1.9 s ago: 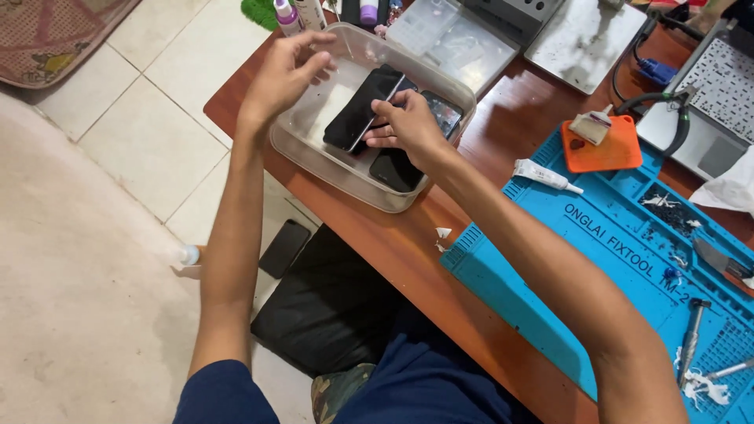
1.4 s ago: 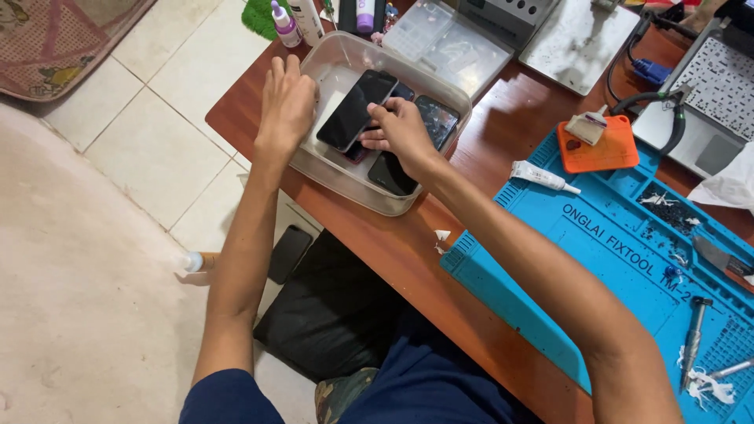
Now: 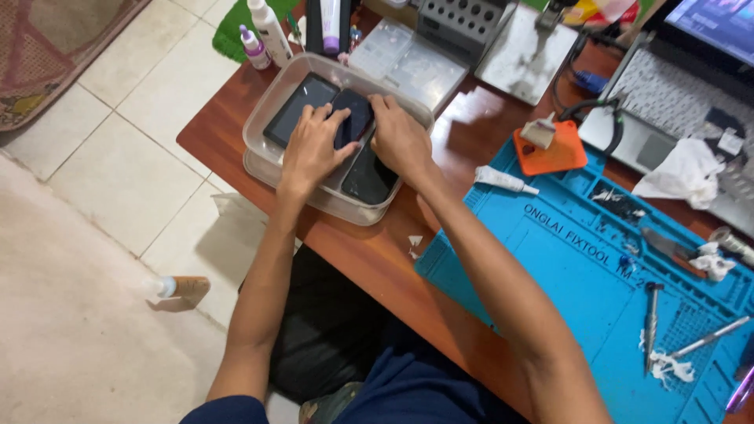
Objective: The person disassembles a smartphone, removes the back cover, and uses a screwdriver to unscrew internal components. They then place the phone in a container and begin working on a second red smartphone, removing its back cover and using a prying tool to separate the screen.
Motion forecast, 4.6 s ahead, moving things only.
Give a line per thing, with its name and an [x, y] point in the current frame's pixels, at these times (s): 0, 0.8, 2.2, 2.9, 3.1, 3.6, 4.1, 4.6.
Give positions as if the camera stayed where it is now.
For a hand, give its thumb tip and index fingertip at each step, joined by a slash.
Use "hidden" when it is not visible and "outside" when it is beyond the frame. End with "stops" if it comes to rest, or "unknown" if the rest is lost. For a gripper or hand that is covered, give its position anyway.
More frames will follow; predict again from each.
red smartphone: [351, 115] [360, 115] [661, 290] [643, 274] [642, 271] [641, 261] [639, 263] [644, 268]
flat pry blade with black and orange handle: [672, 251] [672, 251] [672, 251] [672, 251] [674, 250] [677, 263] [717, 275] [729, 261]
left hand: [355, 145]/[348, 111] [352, 135]/[348, 113] [703, 276]/[706, 289] [644, 211]/[699, 272] [644, 209]/[696, 268] [637, 199]/[691, 255] [633, 199]/[688, 253] [648, 203]/[702, 227]
right hand: [385, 123]/[371, 100] [380, 120]/[375, 91] [725, 284]/[736, 256] [702, 271]/[715, 253] [687, 269]/[712, 251] [685, 270]/[693, 266] [737, 269]/[743, 281] [752, 269]/[751, 276]

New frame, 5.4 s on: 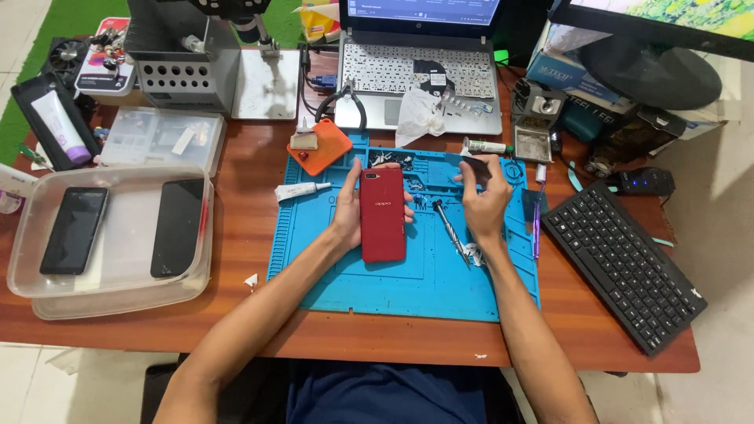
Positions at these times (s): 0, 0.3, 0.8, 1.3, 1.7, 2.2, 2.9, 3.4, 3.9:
flat pry blade with black and orange handle: [476, 167] [473, 167] [472, 162] [483, 162] [483, 167] [460, 190] [459, 187] [450, 188] [442, 192]
left hand: [355, 162]/[400, 166] [354, 162]/[399, 166] [355, 167]/[399, 170] [358, 169]/[399, 172] [360, 167]/[406, 171] [401, 207]/[413, 178] [411, 214]/[415, 184] [408, 211]/[413, 189] [402, 200]/[402, 193]
right hand: [462, 162]/[461, 165] [460, 165]/[461, 169] [466, 162]/[467, 164] [470, 165]/[472, 167] [463, 166]/[466, 159] [422, 192]/[427, 186] [421, 192]/[424, 187] [417, 194]/[417, 189] [410, 199]/[408, 193]

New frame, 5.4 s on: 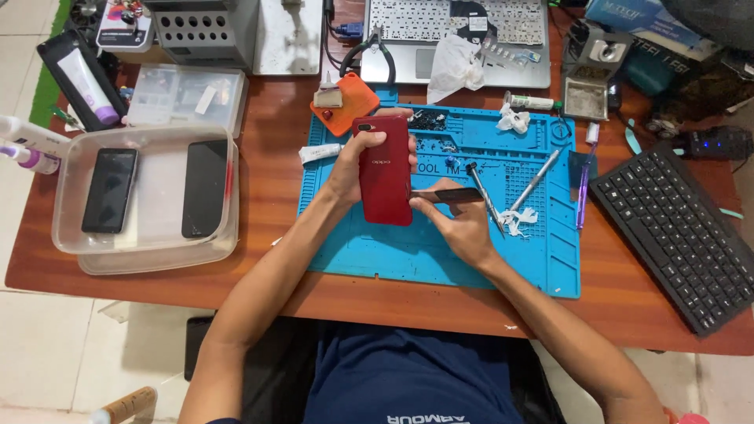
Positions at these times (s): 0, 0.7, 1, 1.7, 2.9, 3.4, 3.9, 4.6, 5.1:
red smartphone: [384, 170] [385, 170] [379, 167] [366, 152] [382, 168] [375, 156] [341, 133] [360, 148] [384, 165]
red phone back cover with grey inside: hidden hidden hidden hidden [376, 168] [367, 233] [406, 180] [404, 210] [404, 210]
flat pry blade with black and orange handle: [448, 196] [447, 201] [448, 193] [446, 195] [441, 212] [425, 230] [411, 245] [456, 180] [438, 174]
left hand: [386, 133]/[411, 109] [383, 134]/[409, 107] [372, 127]/[395, 102] [358, 116]/[379, 91] [367, 115]/[397, 97] [326, 102]/[387, 97] [279, 79]/[341, 72] [314, 89]/[377, 97] [358, 109]/[404, 112]
right hand: [412, 196]/[414, 198] [415, 198]/[415, 198] [409, 204]/[415, 204] [410, 200]/[413, 205] [403, 216]/[413, 233] [388, 258]/[398, 265] [416, 231]/[419, 234] [436, 184]/[450, 157] [431, 188]/[445, 158]

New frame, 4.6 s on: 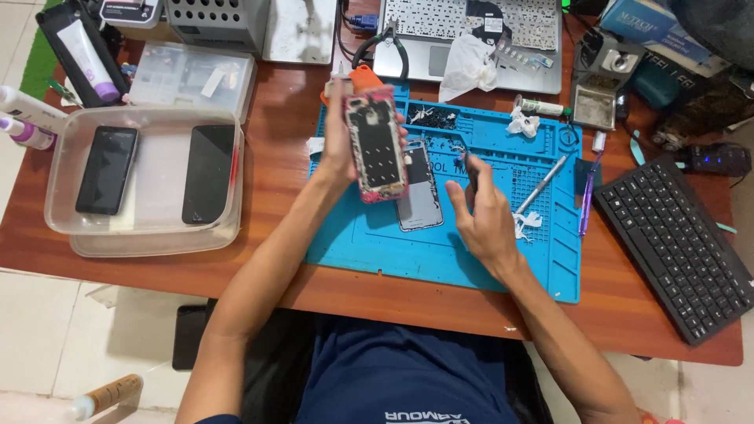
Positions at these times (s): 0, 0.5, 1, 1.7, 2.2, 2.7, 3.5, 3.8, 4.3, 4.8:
red smartphone: [376, 144] [398, 163] [368, 139] [419, 163] [421, 157] [435, 163] [424, 152] [426, 160] stops
flat pry blade with black and orange handle: [470, 183] [451, 175] [451, 173] hidden hidden hidden hidden hidden hidden hidden
left hand: [335, 80]/[396, 94] [377, 105]/[422, 111] [356, 106]/[378, 93] [421, 133]/[424, 126] [443, 162]/[440, 129] [455, 167]/[455, 140] [448, 158]/[443, 130] [452, 168]/[448, 138] [444, 163]/[440, 131] [452, 167]/[448, 141]
right hand: [450, 185]/[464, 158] [444, 189]/[460, 159] [457, 181]/[465, 197] [445, 186]/[436, 167] [451, 169]/[442, 156] [464, 142]/[457, 171] [458, 169]/[454, 156] [450, 166]/[453, 168] [457, 173]/[453, 164] [451, 171]/[453, 171]

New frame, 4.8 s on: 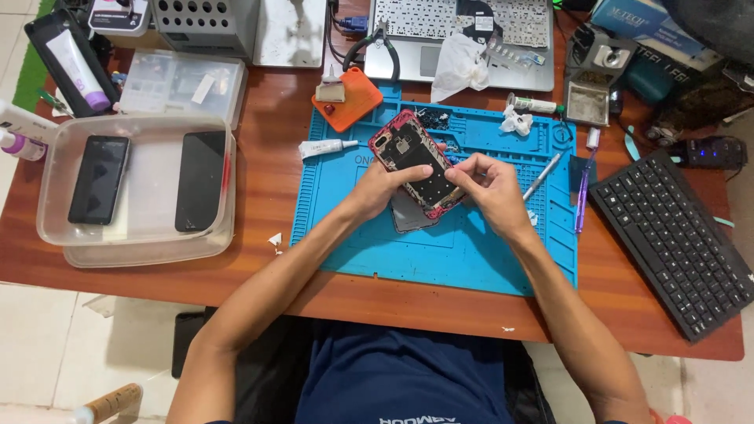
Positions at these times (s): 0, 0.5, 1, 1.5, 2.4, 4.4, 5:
left hand: [442, 169]/[438, 143] [437, 172]/[434, 140] [424, 157]/[423, 131] [432, 164]/[427, 134] [430, 162]/[425, 131] [586, 393]/[624, 407] [391, 127]/[362, 101]
right hand: [441, 173]/[444, 172] [436, 176]/[438, 175] [465, 160]/[466, 171] [442, 179]/[431, 161] [444, 180]/[437, 162] [435, 181]/[424, 174] [437, 179]/[422, 160]

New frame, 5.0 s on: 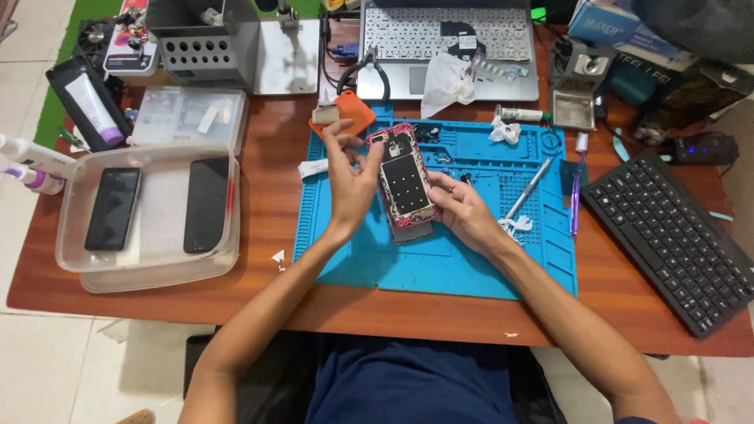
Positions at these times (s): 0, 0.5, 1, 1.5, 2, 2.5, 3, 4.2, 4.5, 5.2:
red smartphone: [403, 175] [365, 148] [365, 155] [374, 160] [397, 186] [405, 189] [398, 184] [396, 184] [400, 189] [402, 189]
left hand: [378, 146]/[351, 124] [358, 144]/[358, 134] [359, 147]/[360, 135] [367, 152]/[369, 137] [408, 187]/[402, 157] [421, 195]/[412, 160] [410, 185]/[407, 159] [411, 185]/[407, 156] [422, 194]/[415, 164] [415, 189]/[410, 166]
right hand: [426, 192]/[411, 174] [433, 185]/[428, 169] [429, 188]/[421, 186] [513, 196]/[479, 224] [421, 199]/[412, 183] [425, 178]/[430, 199] [417, 189]/[414, 189] [416, 189]/[411, 187] [414, 183]/[420, 198] [415, 183]/[419, 195]

